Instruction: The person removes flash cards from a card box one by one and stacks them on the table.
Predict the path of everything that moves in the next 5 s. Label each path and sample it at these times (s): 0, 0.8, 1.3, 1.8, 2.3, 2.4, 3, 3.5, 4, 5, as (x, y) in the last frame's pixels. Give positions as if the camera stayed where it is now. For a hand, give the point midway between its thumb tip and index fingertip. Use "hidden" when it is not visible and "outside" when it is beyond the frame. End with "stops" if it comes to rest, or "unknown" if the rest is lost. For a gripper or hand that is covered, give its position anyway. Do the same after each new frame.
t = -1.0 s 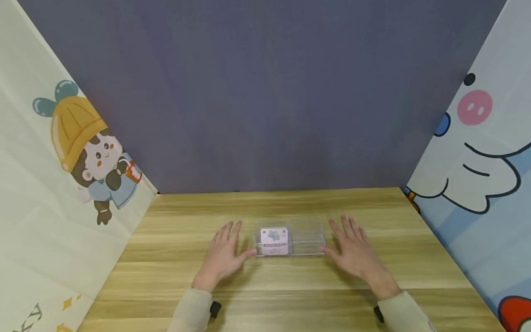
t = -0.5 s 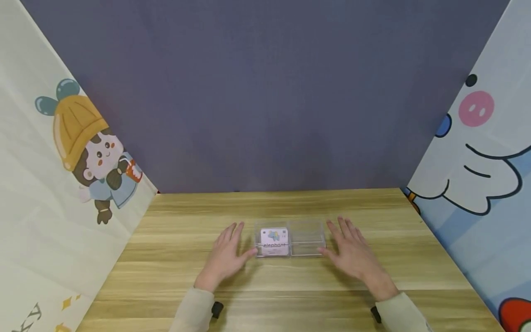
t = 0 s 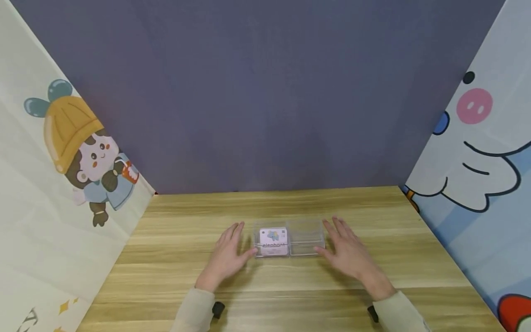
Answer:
left hand: (250, 237) (255, 235) (258, 234) (260, 234) (263, 234) stops
right hand: (323, 235) (319, 232) (319, 229) (316, 229) (312, 229) stops

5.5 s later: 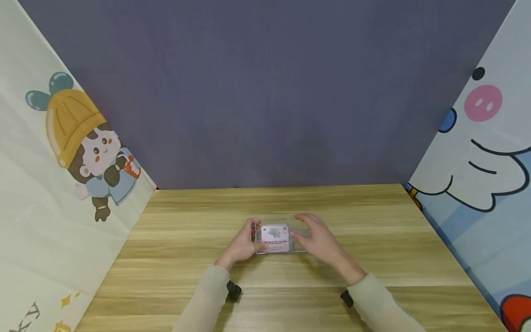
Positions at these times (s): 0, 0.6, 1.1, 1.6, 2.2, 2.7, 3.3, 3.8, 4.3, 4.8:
right hand: (295, 226) (291, 226) (290, 227) (287, 229) (285, 230) (285, 231) (285, 232) (286, 231) (286, 228) (287, 225)

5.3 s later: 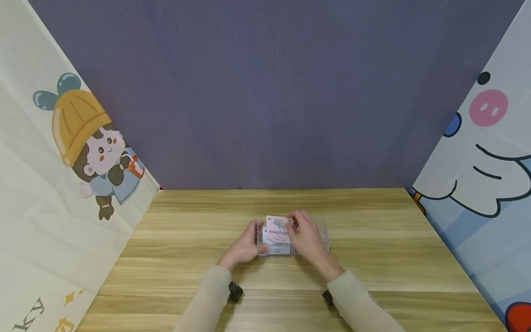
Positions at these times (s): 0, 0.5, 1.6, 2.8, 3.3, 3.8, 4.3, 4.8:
pink elephant flash card: (280, 230) (281, 231) (283, 232) (290, 237) (293, 240) (296, 242) (300, 246) (301, 251)
right hand: (288, 223) (290, 222) (294, 222) (301, 227) (304, 229) (307, 230) (311, 235) (312, 240)

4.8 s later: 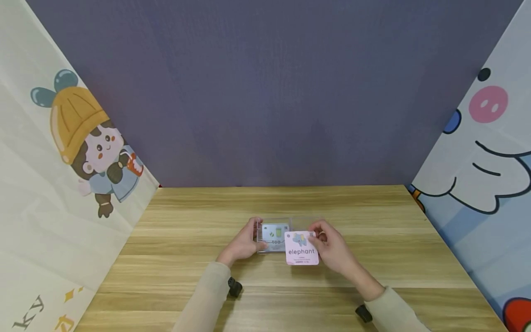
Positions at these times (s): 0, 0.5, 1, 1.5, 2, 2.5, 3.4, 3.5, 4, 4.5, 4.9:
pink elephant flash card: (301, 248) (302, 253) (303, 259) (304, 262) (305, 267) (306, 269) (308, 277) (309, 278) (314, 267) (310, 268) (310, 268)
right hand: (312, 237) (312, 242) (312, 247) (312, 251) (312, 256) (313, 260) (316, 267) (316, 268) (322, 258) stops

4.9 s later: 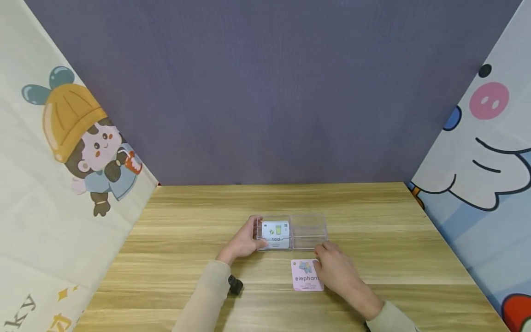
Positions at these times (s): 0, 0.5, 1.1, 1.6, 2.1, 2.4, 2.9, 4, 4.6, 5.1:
right hand: (318, 262) (316, 256) (312, 248) (311, 241) (306, 238) (303, 233) (299, 226) (291, 222) (287, 222) (285, 224)

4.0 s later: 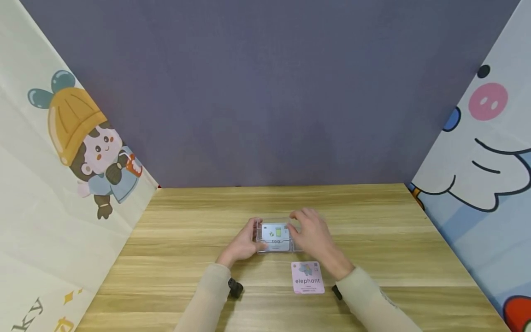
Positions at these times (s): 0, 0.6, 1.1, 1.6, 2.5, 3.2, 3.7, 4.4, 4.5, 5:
light blue tea flash card: (275, 237) (275, 237) (275, 237) (276, 237) (277, 235) (277, 231) (277, 228) stops

